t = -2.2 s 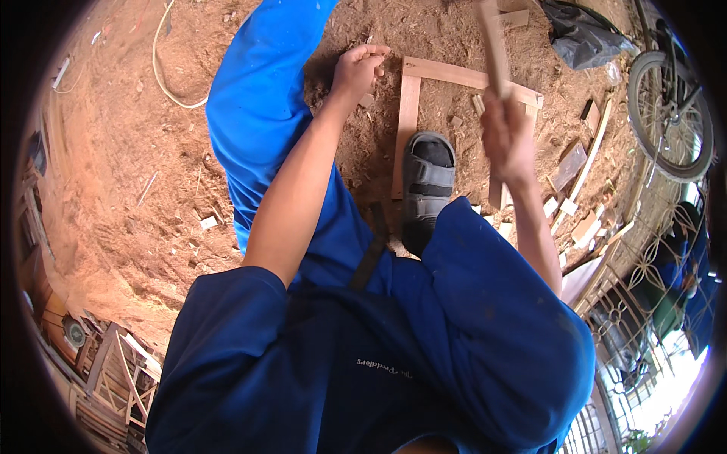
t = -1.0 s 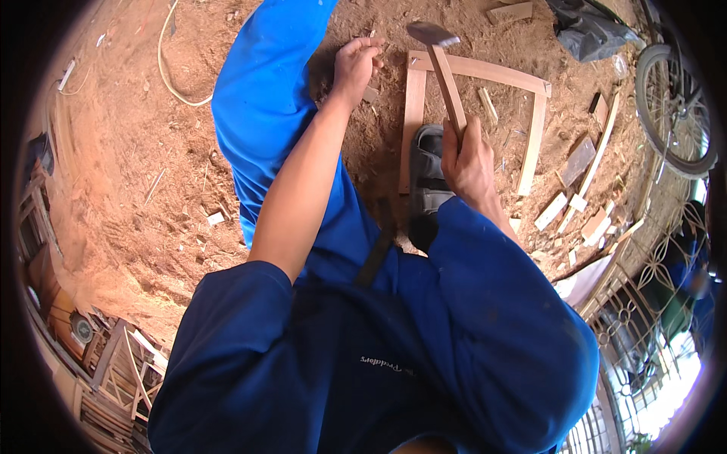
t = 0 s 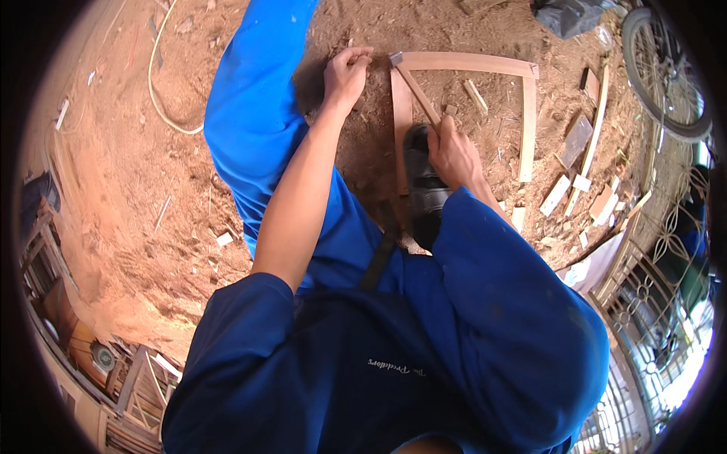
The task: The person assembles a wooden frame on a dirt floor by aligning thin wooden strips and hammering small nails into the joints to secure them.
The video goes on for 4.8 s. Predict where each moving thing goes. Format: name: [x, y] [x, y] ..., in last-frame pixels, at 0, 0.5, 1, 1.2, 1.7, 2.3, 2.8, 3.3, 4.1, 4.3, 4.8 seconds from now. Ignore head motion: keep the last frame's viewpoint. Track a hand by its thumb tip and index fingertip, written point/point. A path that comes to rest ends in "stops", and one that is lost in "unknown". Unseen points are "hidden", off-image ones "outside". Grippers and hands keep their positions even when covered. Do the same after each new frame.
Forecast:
hammer with wooden handle: [421, 98] [487, 126] [517, 137] [533, 138] [528, 136] [540, 120] [622, 162] [633, 205] [485, 126] [482, 127] [531, 140]
U-shaped wooden frame: [466, 61] [473, 62] [488, 21] outside [600, 108] [600, 208] [557, 185] [557, 163] [466, 121] stops
left hand: [370, 58]/[375, 52] [409, 66]/[395, 51] [421, 1]/outside outside [536, 86]/[611, 78] [548, 198]/[597, 171] [520, 245]/[573, 200] [490, 149]/[534, 131] [386, 131]/[383, 100] [397, 106]/[376, 82] [401, 93]/[379, 84]
right hand: [434, 129]/[446, 134] [473, 159]/[477, 168] [496, 166]/[492, 170] [505, 163]/[498, 168] [488, 156]/[490, 159] [491, 139]/[500, 129] [563, 161]/[580, 158] [581, 178]/[597, 181] [482, 164]/[493, 155] [481, 166]/[493, 157] [509, 168]/[518, 168]

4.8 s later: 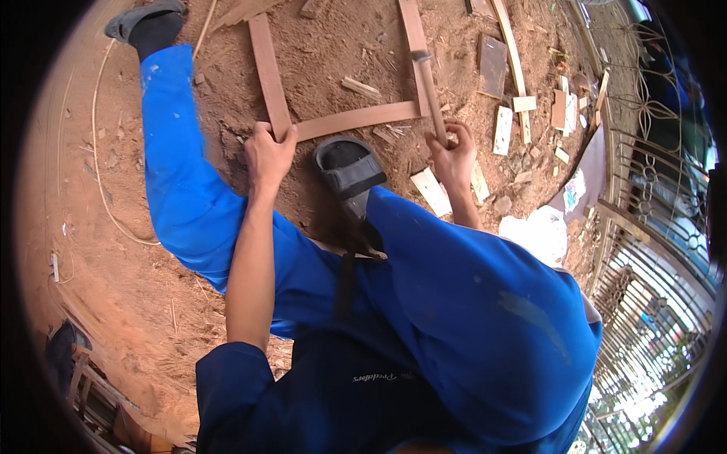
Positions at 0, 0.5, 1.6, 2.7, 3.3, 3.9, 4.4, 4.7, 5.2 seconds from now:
hammer with wooden handle: [432, 96] [465, 105] [461, 112] stops
U-shaped wooden frame: [357, 118] [351, 114] [337, 120] [361, 123] [356, 124] [356, 124] [350, 125] [351, 125] [360, 121]
left hand: [295, 127]/[275, 130] [286, 118]/[265, 126] [289, 119]/[269, 117] [304, 131]/[295, 122] [302, 129]/[294, 115] [306, 130]/[298, 124] [301, 134]/[291, 121] [313, 142]/[309, 129] [311, 138]/[303, 135]
right hand: [432, 134]/[442, 129] [462, 136]/[475, 128] [425, 140]/[427, 138] [315, 133]/[318, 129] [316, 134]/[318, 128] [314, 135]/[315, 130] [311, 137]/[313, 132] [308, 141]/[311, 135] [317, 140]/[324, 115]

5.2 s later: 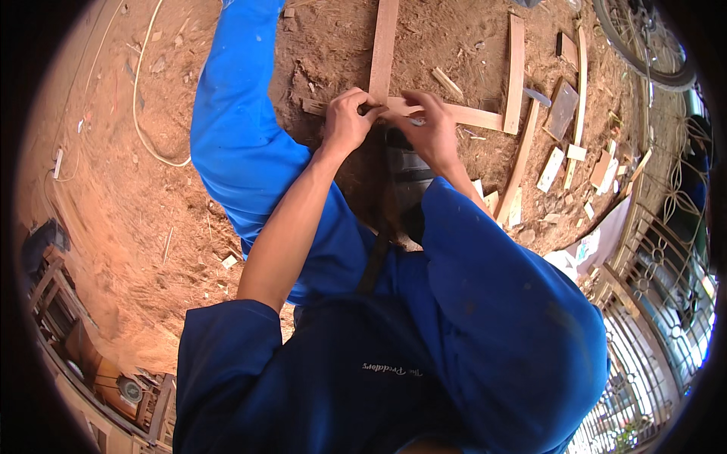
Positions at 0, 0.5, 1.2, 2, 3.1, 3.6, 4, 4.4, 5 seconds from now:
hammer with wooden handle: [527, 138] [527, 138] [512, 129] [450, 121] [447, 129] [430, 128] [433, 128] [445, 124] [426, 133]
right hand: [393, 114]/[406, 93] [514, 162]/[526, 167] [505, 176]/[500, 186] [453, 173]/[464, 174] [445, 175]/[453, 175] [441, 175]/[451, 176] [446, 172]/[454, 177] [450, 170]/[453, 179] [446, 176]/[458, 180]

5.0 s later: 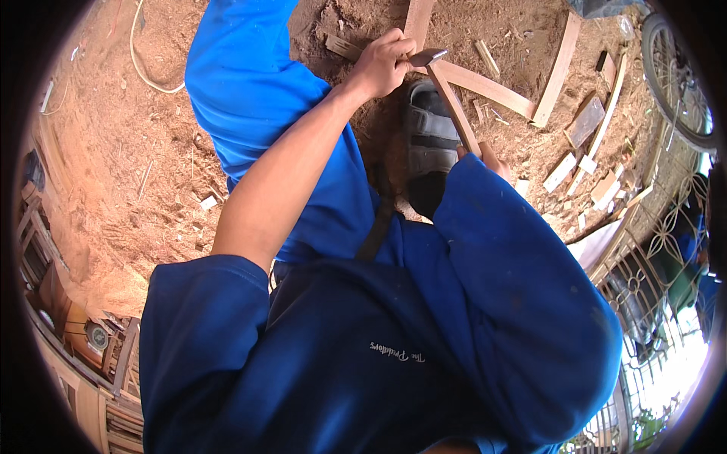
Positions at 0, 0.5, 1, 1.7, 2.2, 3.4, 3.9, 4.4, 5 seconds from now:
hammer with wooden handle: [451, 102] [467, 101] [470, 107] [453, 101] [462, 102] [463, 109] [467, 105] [522, 107] [528, 85]
U-shaped wooden frame: [477, 83] [477, 83] [477, 83] [477, 83] [477, 83] [480, 89] [487, 86] [488, 77] [510, 73]
left hand: [416, 64]/[413, 58] [415, 64]/[409, 59] [417, 61]/[414, 56] [414, 60]/[408, 55] [415, 69]/[413, 54] [415, 72]/[415, 19] [422, 52]/[420, 8] [421, 53]/[432, 14] [443, 59]/[446, 24]
right hand: [465, 151]/[475, 158] [466, 149]/[476, 155] [465, 145]/[476, 157] [458, 148]/[463, 152] [458, 157]/[461, 160] [461, 158]/[464, 158] [465, 151]/[470, 159] [504, 133]/[497, 143] [514, 117]/[513, 124]

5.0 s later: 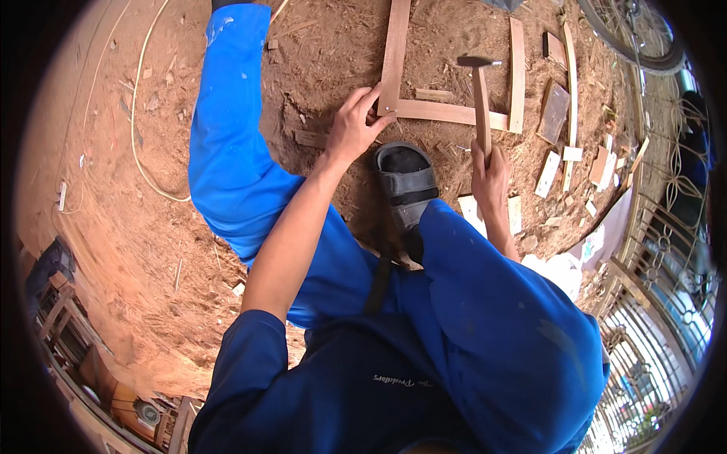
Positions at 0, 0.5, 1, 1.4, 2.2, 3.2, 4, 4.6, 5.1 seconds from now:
hammer with wooden handle: [482, 108] [440, 153] [449, 152] [443, 154] [439, 151] [453, 139] [439, 148] [448, 146] [436, 140]
left hand: [397, 119]/[388, 85] [397, 120]/[391, 92] [390, 93]/[378, 79] [386, 92]/[373, 81] [389, 94]/[376, 78] [390, 93]/[377, 72] [401, 119]/[395, 103] [400, 115]/[395, 109] [400, 116]/[392, 112]
right hand: [478, 145]/[482, 151] [445, 193]/[457, 203] [454, 192]/[462, 204] [447, 194]/[453, 200] [445, 190]/[457, 200] [455, 185]/[465, 189] [449, 193]/[460, 199] [451, 188]/[460, 193] [448, 189]/[457, 193]

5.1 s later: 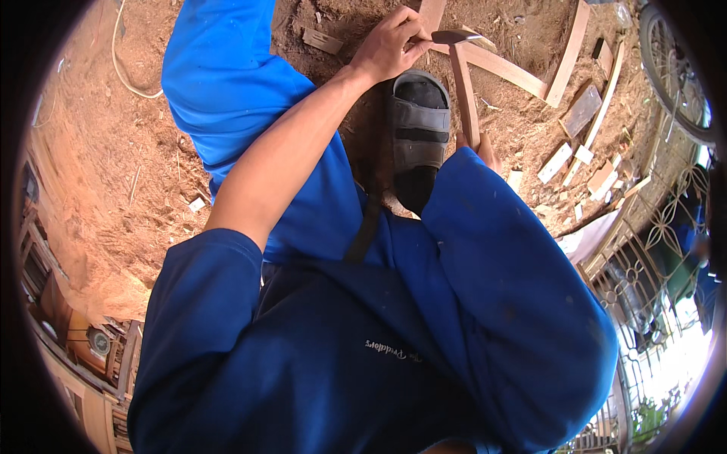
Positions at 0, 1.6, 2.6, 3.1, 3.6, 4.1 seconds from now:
hammer with wooden handle: [465, 85] [479, 90] [464, 86] [460, 85] [468, 88] [477, 86]
left hand: [433, 47]/[424, 40] [432, 46]/[434, 18] [426, 50]/[434, 23] [429, 47]/[434, 20] stops
right hand: [462, 140]/[469, 147] [465, 136]/[470, 146] [465, 136]/[476, 133] [469, 138]/[477, 127] [464, 130]/[472, 126] [462, 122]/[470, 123]

